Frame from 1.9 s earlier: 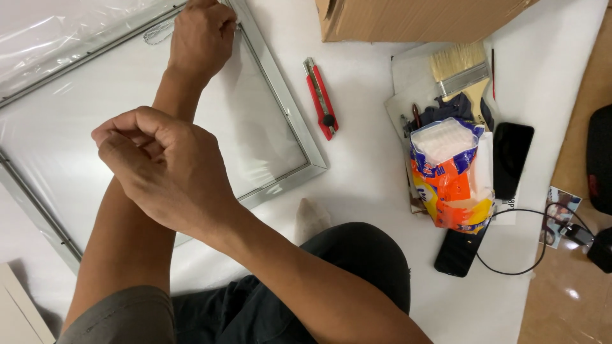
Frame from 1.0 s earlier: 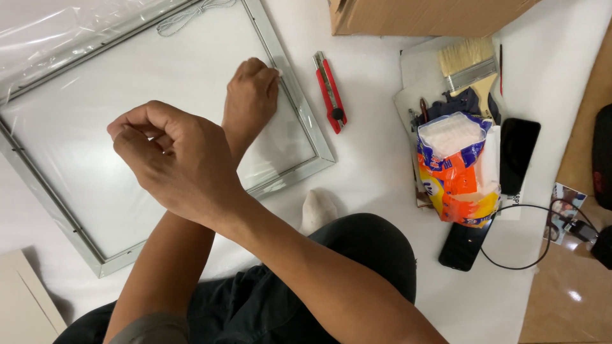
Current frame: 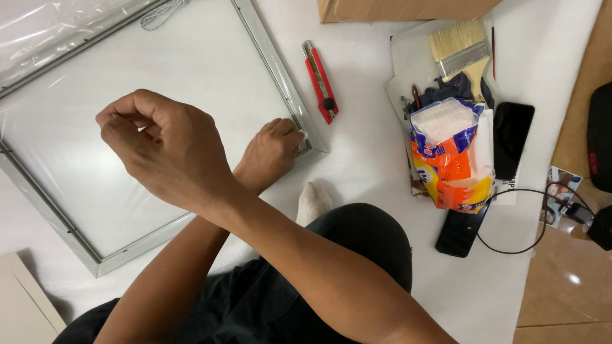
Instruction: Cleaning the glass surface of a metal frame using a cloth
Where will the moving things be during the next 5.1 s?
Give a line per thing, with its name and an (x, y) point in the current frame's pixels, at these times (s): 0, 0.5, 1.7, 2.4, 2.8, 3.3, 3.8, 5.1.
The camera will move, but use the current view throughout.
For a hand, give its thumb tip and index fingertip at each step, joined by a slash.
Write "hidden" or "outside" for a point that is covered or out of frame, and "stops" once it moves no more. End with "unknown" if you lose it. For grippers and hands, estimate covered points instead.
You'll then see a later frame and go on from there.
left hand: (297, 139)/(302, 137) (285, 150)/(298, 157) outside (261, 162)/(267, 162) (187, 14)/(190, 16) (241, 106)/(245, 103) (240, 110)/(241, 115) (204, 98)/(202, 87)
right hand: (107, 129)/(106, 131) (112, 126)/(109, 129) (113, 119)/(112, 120) (108, 135)/(106, 143) (108, 106)/(110, 114) (98, 133)/(102, 136) (120, 136)/(122, 136) (130, 153)/(144, 131)

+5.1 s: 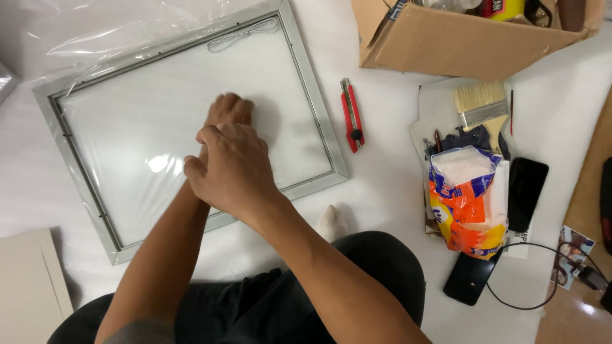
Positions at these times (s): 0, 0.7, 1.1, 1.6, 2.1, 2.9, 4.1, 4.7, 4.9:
left hand: (248, 120)/(249, 110) (239, 117)/(239, 122) (238, 137)/(242, 137) (199, 50)/(203, 55) (251, 204)/(252, 206) (191, 72)/(193, 75) (183, 63)/(188, 68) (223, 177)/(222, 178) (183, 106)/(185, 107)
right hand: (192, 161)/(203, 142) (189, 159)/(198, 142) (186, 162)/(196, 147) (191, 147)/(190, 137) (216, 126)/(206, 124) (218, 99)/(202, 96) (208, 104)/(194, 100) (205, 115)/(193, 114) (201, 106)/(192, 107)

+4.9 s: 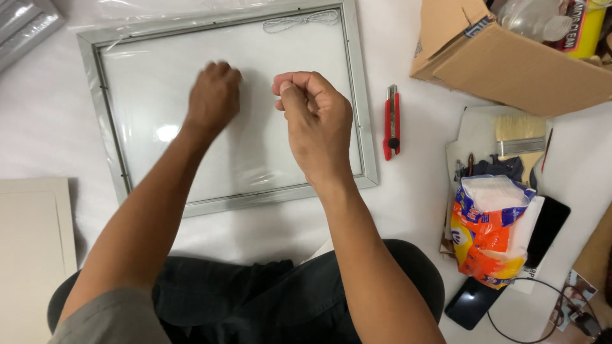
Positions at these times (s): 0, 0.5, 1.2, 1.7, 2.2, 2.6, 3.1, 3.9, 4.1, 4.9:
small white wiping cloth: (260, 163) (243, 170) (212, 184) (247, 185) (223, 73) (209, 76) (214, 167) (191, 194) (195, 203) (162, 176)
left hand: (233, 84)/(235, 86) (234, 102)/(240, 104) (214, 177)/(217, 171) (87, 134)/(69, 120) (122, 153)/(109, 147) (121, 148)/(113, 145) (115, 142)/(109, 139) (83, 142)/(76, 137) (37, 144)/(21, 132) (25, 136)/(7, 130)
right hand: (285, 87)/(273, 87) (284, 90)/(272, 87) (216, 184)/(216, 168) (254, 187)/(249, 186) (230, 74)/(225, 79) (217, 75)/(211, 80) (221, 168)/(218, 167) (203, 193)/(191, 195) (203, 198)/(194, 201) (172, 176)/(163, 178)

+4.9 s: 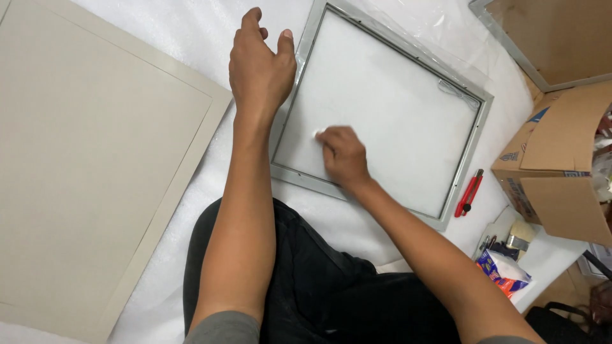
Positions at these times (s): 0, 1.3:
small white wiping cloth: (318, 134) (279, 161)
left hand: (284, 35)/(254, 11) (292, 30)/(242, 2)
right hand: (327, 139)/(319, 136) (293, 161)/(282, 158)

